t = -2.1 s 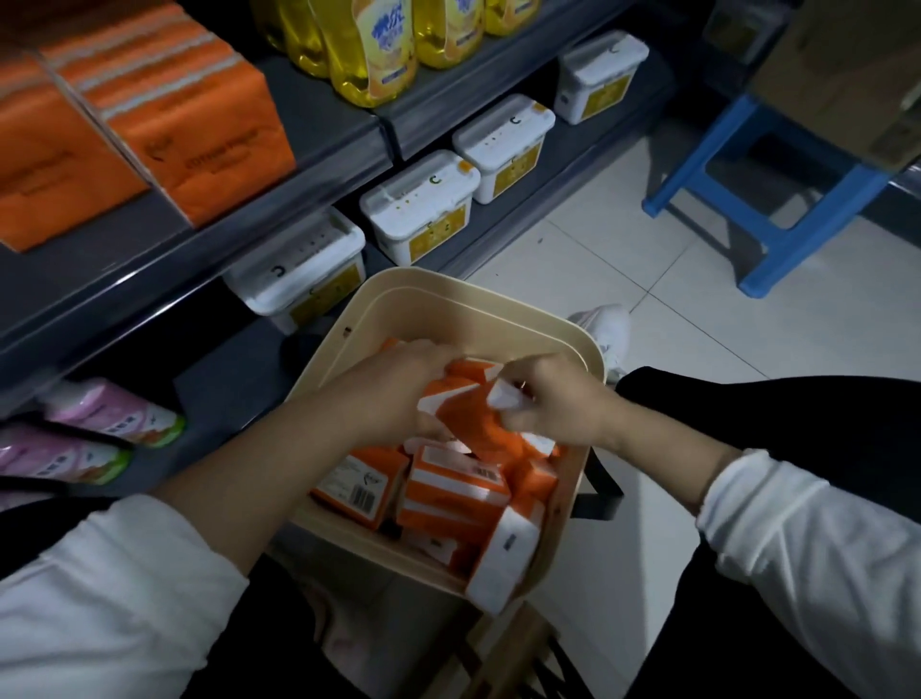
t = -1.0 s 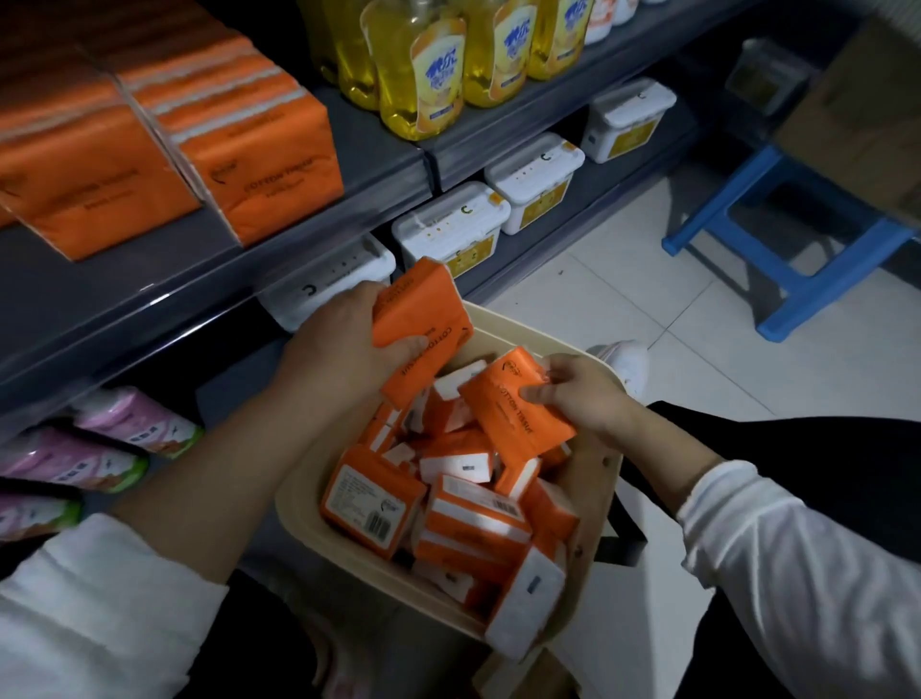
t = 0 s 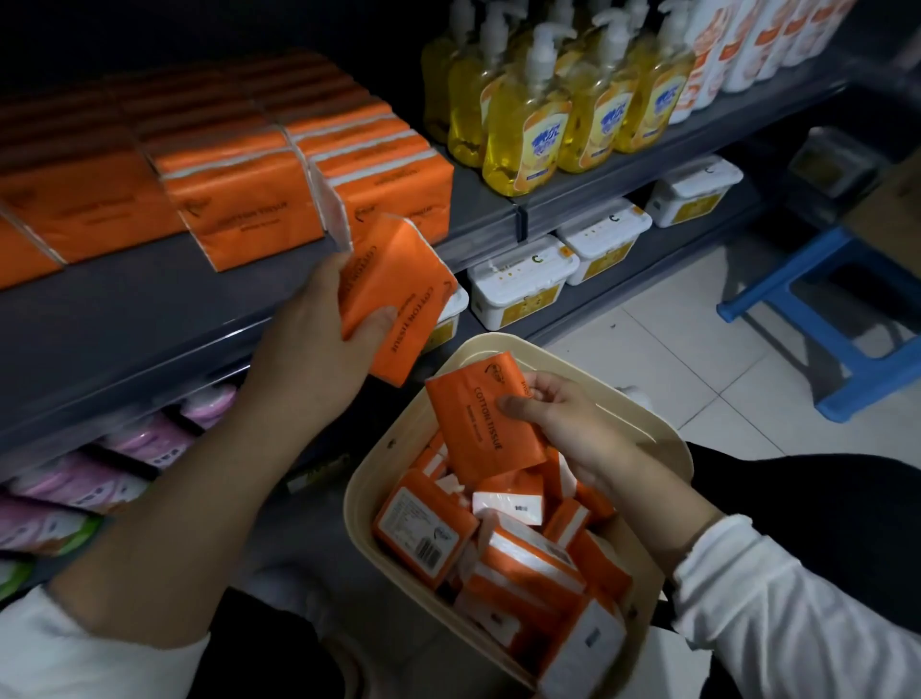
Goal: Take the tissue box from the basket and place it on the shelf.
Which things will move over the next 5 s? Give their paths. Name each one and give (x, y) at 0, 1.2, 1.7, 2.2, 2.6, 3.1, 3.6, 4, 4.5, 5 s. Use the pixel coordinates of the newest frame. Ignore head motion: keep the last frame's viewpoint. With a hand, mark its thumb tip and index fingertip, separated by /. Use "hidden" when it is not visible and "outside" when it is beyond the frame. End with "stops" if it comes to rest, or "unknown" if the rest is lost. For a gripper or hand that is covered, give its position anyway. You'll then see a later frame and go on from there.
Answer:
orange tissue pack: (394, 295) outside outside outside (17, 173) (124, 146) (202, 220) (208, 257) (261, 256) (278, 246)
orange tissue pack: (485, 418) (215, 278) (223, 213) (247, 229) (253, 196) stops
left hand: (393, 299)/(354, 241) outside outside outside (12, 158)/outside (48, 134)/(17, 122) (147, 262)/(65, 202) (190, 281)/(145, 224) (222, 264)/(187, 234) (253, 267)/(184, 205)
right hand: (499, 401)/(498, 389) (229, 289)/(206, 235) (223, 213)/(180, 156) (256, 214)/(209, 177) (171, 135)/(137, 22) (168, 197)/(247, 116) (251, 217)/(190, 141) (233, 227)/(160, 199) (314, 257)/(278, 184) (397, 238)/(384, 161)

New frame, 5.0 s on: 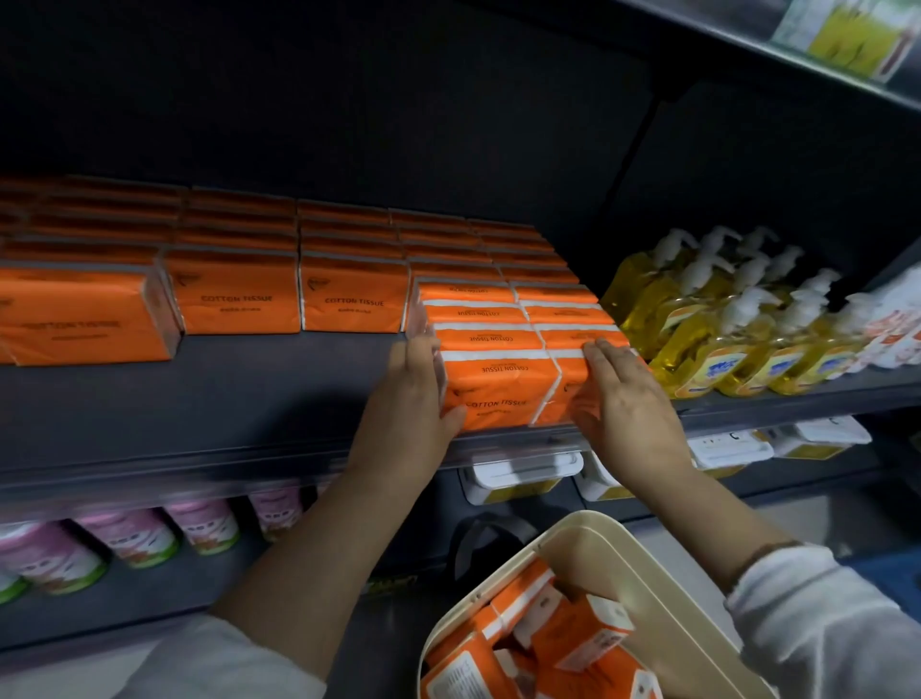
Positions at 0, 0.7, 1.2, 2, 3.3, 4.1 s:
orange tissue pack: (583, 631) (583, 631) (598, 637) (569, 612) (555, 518) (599, 579)
orange tissue pack: (465, 673) (465, 673) (465, 673) (465, 673) (491, 689) (657, 540)
left hand: (468, 402)/(441, 337) (479, 425)/(433, 324) (589, 581)/(589, 546) (584, 587)/(584, 523) (559, 518)/(553, 472) (590, 534)/(605, 528)
right hand: (578, 411)/(592, 348) (600, 428)/(635, 360) (632, 629)/(622, 579) (611, 608)/(609, 573) (515, 690)/(515, 641) (684, 590)/(694, 538)

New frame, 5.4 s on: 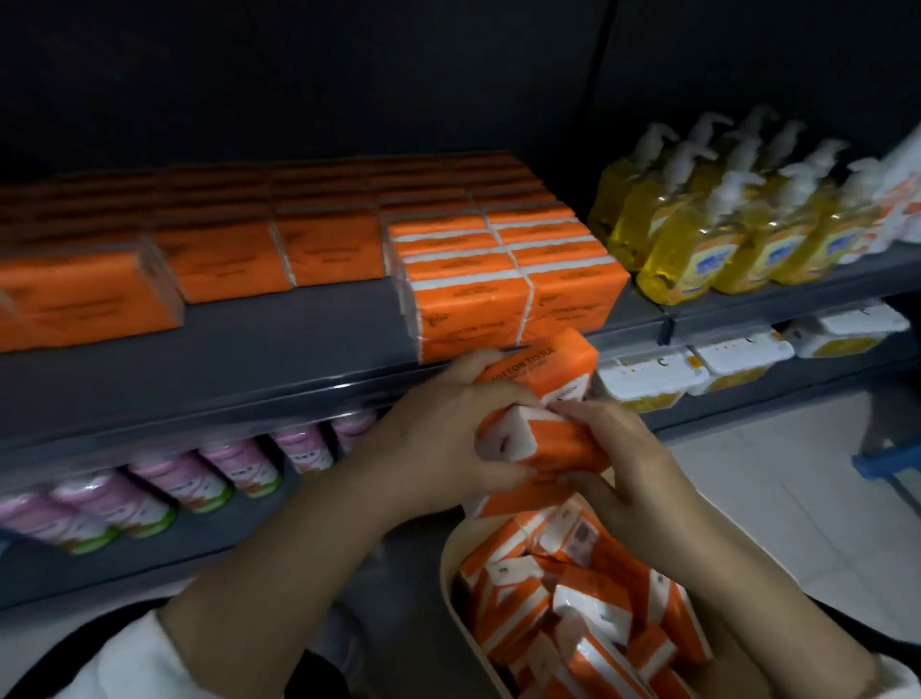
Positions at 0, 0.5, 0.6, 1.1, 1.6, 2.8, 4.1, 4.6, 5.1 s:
orange tissue pack: (540, 372) (224, 276) (133, 259) (110, 249) (163, 253) (329, 293) (344, 284) (355, 291) (355, 291)
orange tissue pack: (540, 451) (302, 384) (275, 357) (300, 284) (334, 264) (341, 235) stops
left hand: (540, 474)/(555, 403) (189, 290)/(177, 265) (93, 266)/(72, 242) (58, 246)/(39, 224) (114, 252)/(97, 229) (199, 274)/(189, 263) (286, 365)/(274, 331) (288, 373)/(288, 376) (429, 401)/(422, 390)
right hand: (563, 475)/(548, 400) (336, 404)/(327, 325) (309, 377)/(298, 307) (324, 281)/(309, 234) (353, 245)/(330, 209) (320, 300)/(337, 254) (343, 250)/(320, 238) (380, 308)/(360, 256) (656, 531)/(649, 475)

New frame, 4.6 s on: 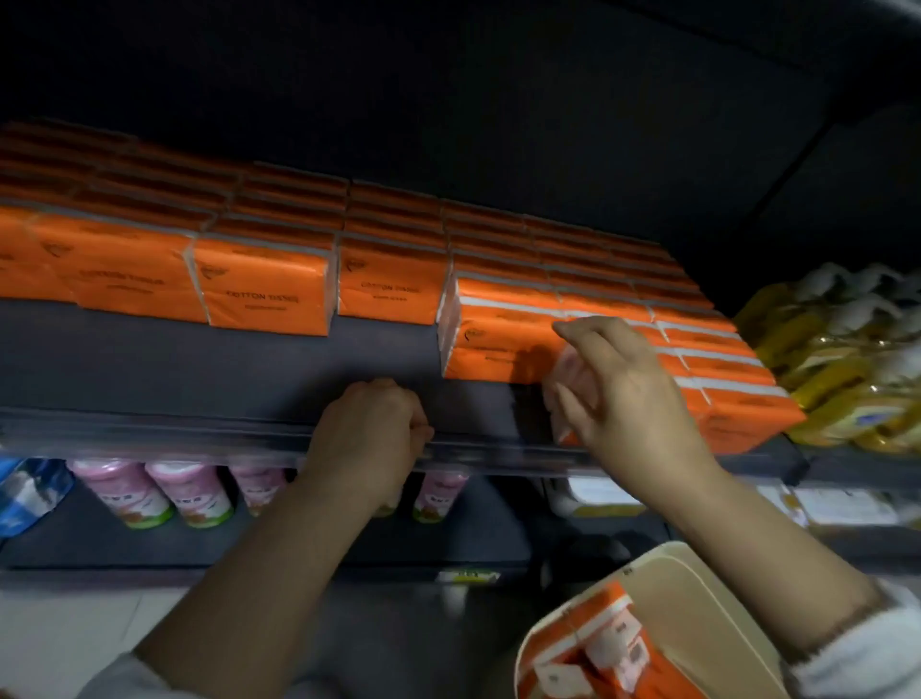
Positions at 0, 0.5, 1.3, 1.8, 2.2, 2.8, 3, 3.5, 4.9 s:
orange tissue pack: hidden outside outside outside outside outside outside (714, 635) (796, 479)
orange tissue pack: hidden outside outside outside outside outside outside outside (811, 581)
left hand: (431, 418)/(425, 419) (580, 494)/(567, 477) (723, 653)/(710, 639) outside/(726, 693) outside/(738, 645) (741, 684)/(727, 624) (757, 670)/(734, 607) (674, 583)/(706, 574) (774, 501)/(768, 441)
right hand: (563, 386)/(557, 327) outside/(790, 643) outside outside outside outside outside outside (770, 603)/(769, 554)

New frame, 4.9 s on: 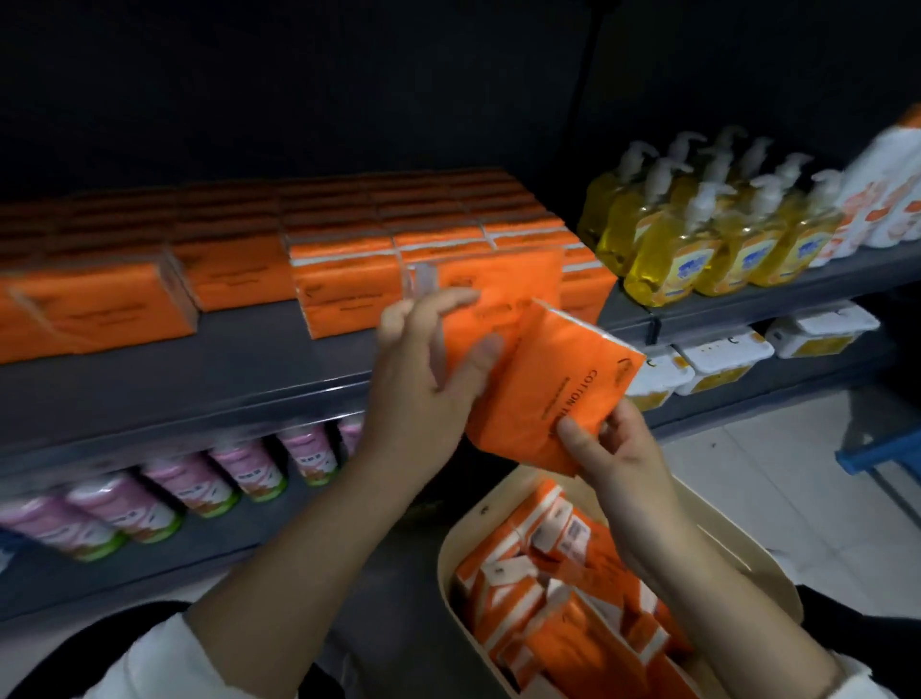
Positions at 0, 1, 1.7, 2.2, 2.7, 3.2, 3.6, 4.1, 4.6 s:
orange tissue pack: (489, 310) (147, 222) (255, 238) (343, 336) (330, 343) (341, 335) (362, 333) (369, 332) (365, 340)
orange tissue pack: (557, 389) (353, 318) (355, 284) stops
left hand: (504, 336)/(482, 291) (163, 243)/(106, 208) (257, 263)/(195, 211) (336, 342)/(307, 255) (313, 362)/(268, 322) (317, 346)/(315, 311) (334, 357)/(318, 303) (344, 357)/(319, 294) (461, 388)/(464, 335)
right hand: (556, 421)/(562, 388) (369, 292)/(340, 269) (371, 245)/(372, 193) (355, 331)/(333, 269) (329, 350)/(311, 307) (370, 351)/(341, 304) (415, 349)/(399, 268) (416, 343)/(397, 268) (539, 449)/(547, 377)

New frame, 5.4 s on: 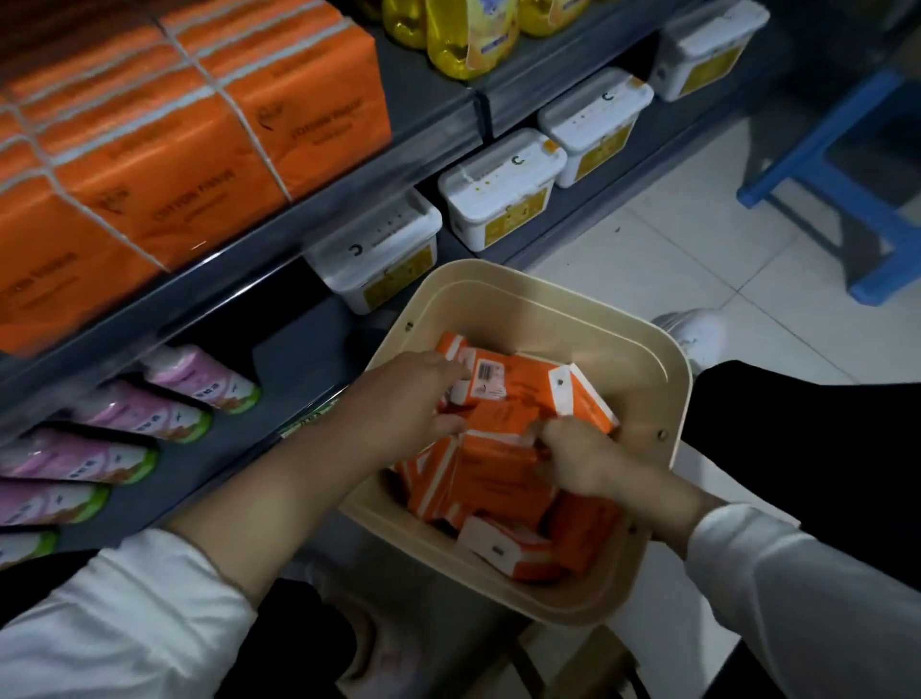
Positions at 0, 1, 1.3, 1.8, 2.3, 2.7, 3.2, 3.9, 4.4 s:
orange tissue pack: (501, 476) (416, 334) (398, 352) (306, 363) outside hidden outside outside outside
orange tissue pack: (499, 419) (502, 407) (501, 335) (392, 280) (83, 227) outside outside outside outside
left hand: (473, 420)/(475, 361) (416, 316)/(383, 275) (391, 322)/(378, 267) (300, 285)/(327, 276) (84, 275)/outside outside outside outside outside
right hand: (528, 464)/(522, 434) (520, 398)/(520, 381) (530, 336)/(535, 339) (445, 343)/(412, 293) (172, 347)/(192, 199) outside outside outside outside

